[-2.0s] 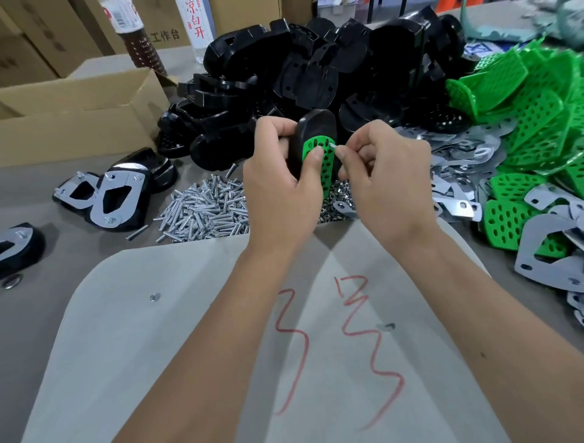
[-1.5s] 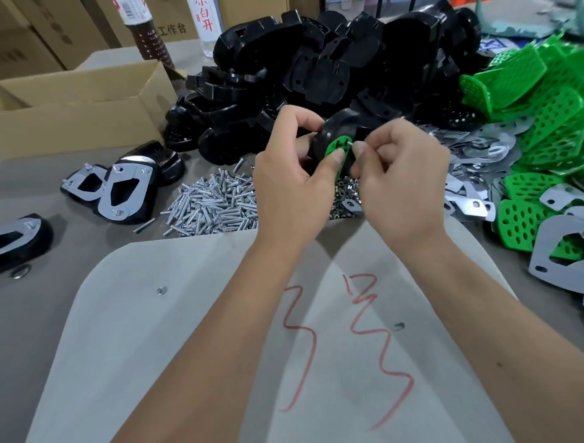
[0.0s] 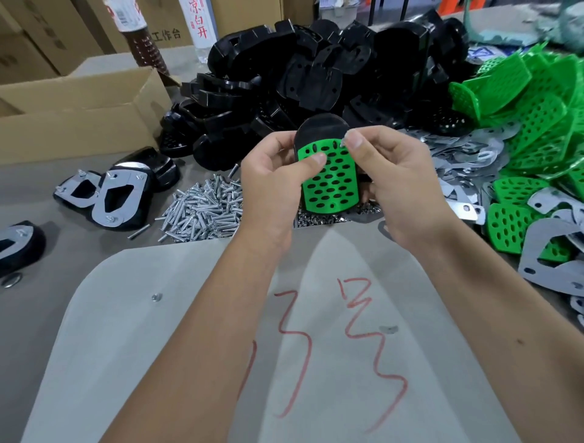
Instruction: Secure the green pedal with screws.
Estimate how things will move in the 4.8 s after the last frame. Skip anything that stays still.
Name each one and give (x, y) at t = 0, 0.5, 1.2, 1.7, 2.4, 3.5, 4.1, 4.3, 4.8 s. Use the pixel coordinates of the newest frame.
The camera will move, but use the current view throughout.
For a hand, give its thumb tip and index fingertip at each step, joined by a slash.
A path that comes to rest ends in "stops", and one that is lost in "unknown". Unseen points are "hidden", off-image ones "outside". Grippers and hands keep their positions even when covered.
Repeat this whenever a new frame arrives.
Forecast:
black plastic pedal base: (323, 131) (325, 129) (309, 138) (267, 129) (229, 138) (298, 152) (304, 146) (308, 143) (304, 147)
green perforated pedal plate: (328, 176) (327, 176) (323, 183) (298, 169) (264, 165) (329, 154) (327, 151) (331, 142) (346, 150)
silver screw: (344, 142) hidden hidden hidden hidden (309, 140) (318, 139) stops
long silver screw: hidden hidden hidden hidden (299, 216) (311, 167) (322, 159) hidden hidden
left hand: (320, 163)/(314, 148) (321, 162)/(315, 145) (322, 156)/(319, 139) (288, 142)/(281, 131) (244, 144)/(237, 140) (291, 151)/(299, 148) (317, 174)/(319, 139) (330, 174)/(324, 131) (323, 160)/(326, 142)
right hand: (348, 134)/(337, 145) (349, 144)/(341, 144) (343, 148)/(334, 134) (346, 142)/(338, 135) (294, 212)/(310, 215) (323, 157)/(322, 154) (337, 155)/(331, 160) (340, 170)/(327, 166) (375, 124)/(363, 143)

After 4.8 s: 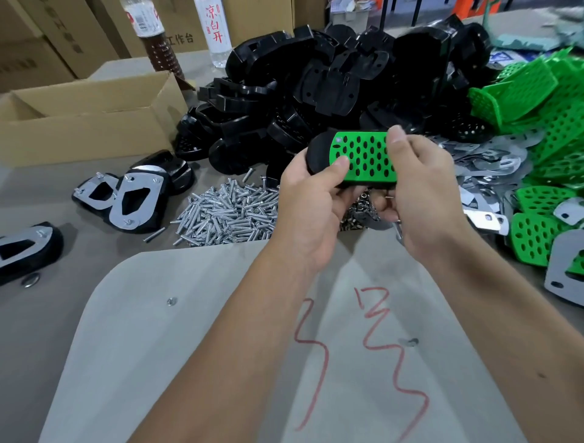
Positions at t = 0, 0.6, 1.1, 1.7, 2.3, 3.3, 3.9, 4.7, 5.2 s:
black plastic pedal base: (321, 153) (317, 146) (312, 149) (320, 151) (318, 137) (285, 122) (331, 135) (287, 115) (232, 115)
green perforated pedal plate: (364, 157) (362, 148) (357, 150) (365, 150) (367, 142) (318, 147) (348, 163) (314, 144) (268, 135)
silver screw: (338, 141) (333, 131) (328, 134) (336, 139) (342, 122) (304, 120) (351, 136) (305, 113) (250, 111)
long silver screw: hidden hidden hidden (335, 165) hidden (292, 142) (334, 161) (356, 148) hidden
left hand: (341, 166)/(344, 148) (337, 166)/(336, 144) (329, 173)/(335, 157) (314, 164)/(340, 154) (339, 169)/(334, 122) (291, 160)/(280, 147) (324, 171)/(319, 158) (285, 147)/(277, 138) (239, 142)/(229, 139)
right hand: (396, 130)/(382, 150) (390, 131)/(377, 135) (385, 138)/(372, 133) (394, 137)/(383, 133) (395, 137)/(390, 112) (337, 169)/(340, 127) (336, 167)/(337, 160) (368, 145)/(361, 140) (340, 186)/(338, 167)

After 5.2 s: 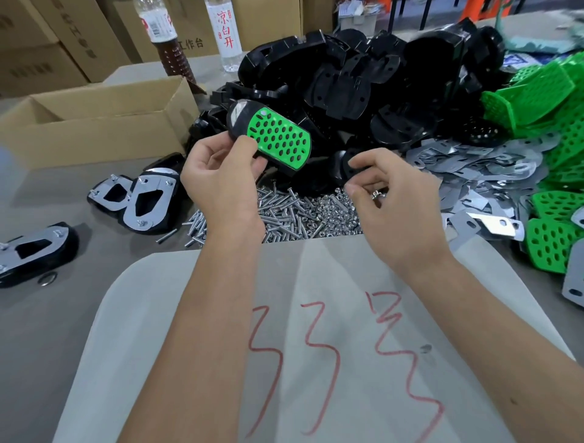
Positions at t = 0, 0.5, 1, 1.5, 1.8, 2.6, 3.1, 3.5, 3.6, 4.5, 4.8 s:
black plastic pedal base: (245, 119) (240, 122) (240, 121) (252, 118) (305, 119) (350, 130) (348, 129) (333, 134) (328, 133) (245, 134) (249, 151)
green perforated pedal plate: (279, 139) (278, 138) (277, 139) (290, 137) (337, 147) (367, 144) (373, 152) (376, 152) (370, 153) (286, 127) (278, 128)
silver screw: (263, 115) (260, 116) (259, 116) (273, 112) (326, 117) (370, 125) (369, 125) (356, 124) (349, 125) (256, 121) (249, 138)
silver screw: hidden hidden hidden (395, 152) (380, 140) (358, 155) (356, 157) hidden hidden hidden hidden
left hand: (251, 145)/(242, 143) (249, 146)/(240, 145) (247, 147)/(238, 147) (260, 147)/(251, 146) (304, 157)/(296, 151) (348, 169)/(338, 157) (347, 170)/(340, 157) (343, 161)/(334, 161) (338, 162)/(329, 160) (272, 150)/(258, 144) (271, 163)/(262, 131)
right hand: (351, 189)/(349, 171) (299, 227)/(303, 230) (298, 236)/(300, 230) (407, 133)/(402, 136) (389, 149)/(388, 142) (377, 157)/(374, 158) (410, 123)/(420, 128) (397, 135)/(392, 145) (388, 138)/(385, 149) (329, 183)/(330, 183) (293, 227)/(293, 214)

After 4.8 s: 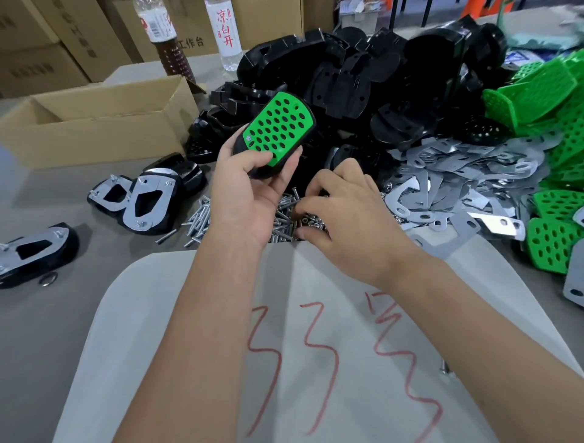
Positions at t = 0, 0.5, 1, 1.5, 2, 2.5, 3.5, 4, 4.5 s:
black plastic pedal base: (248, 151) (252, 157) (274, 164) (287, 165) (302, 165) (302, 162) (293, 162) (302, 162) (311, 157)
green perforated pedal plate: (277, 128) (287, 141) (316, 164) (328, 170) (340, 175) (342, 169) (339, 162) (349, 164) (355, 163)
silver screw: (248, 138) (255, 146) (287, 154) (301, 158) (319, 157) (319, 152) (309, 149) (318, 150) (327, 147)
silver screw: hidden hidden (366, 158) (361, 167) (369, 174) (369, 170) (371, 157) hidden hidden
left hand: (270, 163)/(261, 131) (283, 142)/(267, 137) (325, 173)/(301, 148) (334, 174)/(313, 151) (344, 181)/(329, 153) (345, 177)/(327, 146) (341, 168)/(323, 142) (351, 169)/(330, 142) (339, 164)/(337, 145)
right hand: (292, 227)/(293, 214) (290, 225)/(305, 226) (379, 155)/(372, 143) (374, 167)/(369, 169) (381, 168)/(375, 171) (385, 168)/(379, 171) (378, 135)/(365, 165) (377, 141)/(372, 167) (386, 156)/(374, 167)

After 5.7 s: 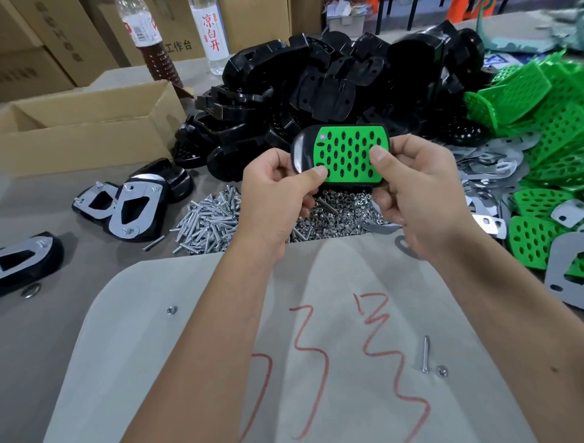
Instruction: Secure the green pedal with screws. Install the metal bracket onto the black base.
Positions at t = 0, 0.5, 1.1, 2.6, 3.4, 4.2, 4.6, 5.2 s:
black plastic pedal base: (306, 153) (299, 162) (305, 154) (312, 165) (317, 166) (523, 216) (486, 202) (312, 184)
green perforated pedal plate: (351, 153) (344, 166) (352, 156) hidden hidden hidden hidden hidden
silver screw: (322, 137) (314, 152) (322, 142) (289, 156) (287, 155) (502, 184) (463, 174) (290, 166)
silver screw: hidden hidden hidden (318, 138) (315, 136) (554, 187) (511, 174) (321, 160)
silver screw: hidden hidden hidden (332, 194) (330, 193) (525, 250) (489, 234) (322, 211)
flat metal bracket: hidden hidden hidden hidden hidden (583, 284) (553, 229) (346, 174)
left hand: (318, 174)/(305, 175) (324, 162)/(293, 179) (330, 152)/(300, 173) (306, 177)/(307, 163) (308, 171)/(313, 157) (506, 212)/(512, 192) (476, 200)/(474, 184) (308, 186)/(304, 172)
right hand: (375, 149)/(371, 160) (367, 160)/(366, 166) (367, 149)/(378, 153) (374, 188)/(355, 161) (456, 147)/(454, 151) (546, 284)/(549, 238) (536, 220)/(561, 218) (356, 160)/(355, 170)

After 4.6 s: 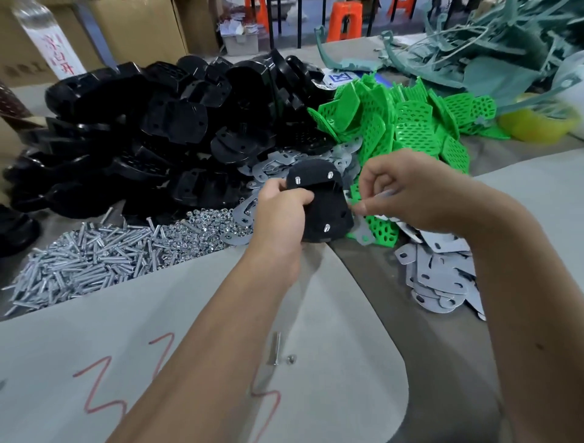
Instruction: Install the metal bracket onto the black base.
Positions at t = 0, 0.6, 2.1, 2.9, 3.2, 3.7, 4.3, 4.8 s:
black plastic pedal base: (319, 201) (168, 208) (176, 211) (183, 208) (176, 210) (160, 206) (156, 207) (131, 200)
silver screw: (297, 180) (140, 194) (157, 195) (165, 192) (158, 194) (136, 191) (132, 191) (100, 188)
silver screw: (330, 175) (172, 183) (188, 190) (195, 187) (188, 189) (161, 180) (160, 179) (123, 167)
silver screw: (327, 227) (185, 233) (188, 250) (196, 245) (190, 247) (182, 231) (178, 231) (152, 222)
flat metal bracket: (367, 215) (190, 196) (183, 215) (193, 211) (189, 212) (167, 202) (164, 201) (143, 191)
left hand: (310, 201)/(309, 187) (164, 211)/(157, 198) (172, 216)/(164, 201) (165, 209)/(174, 204) (157, 204)/(163, 203) (136, 201)/(147, 206) (136, 199)/(140, 207) (118, 199)/(128, 193)
right hand: (357, 210)/(369, 206) (198, 180)/(195, 191) (194, 201)/(194, 202) (202, 200)/(229, 195) (197, 199)/(214, 204) (172, 222)/(183, 240) (171, 216)/(179, 234) (149, 242)/(136, 212)

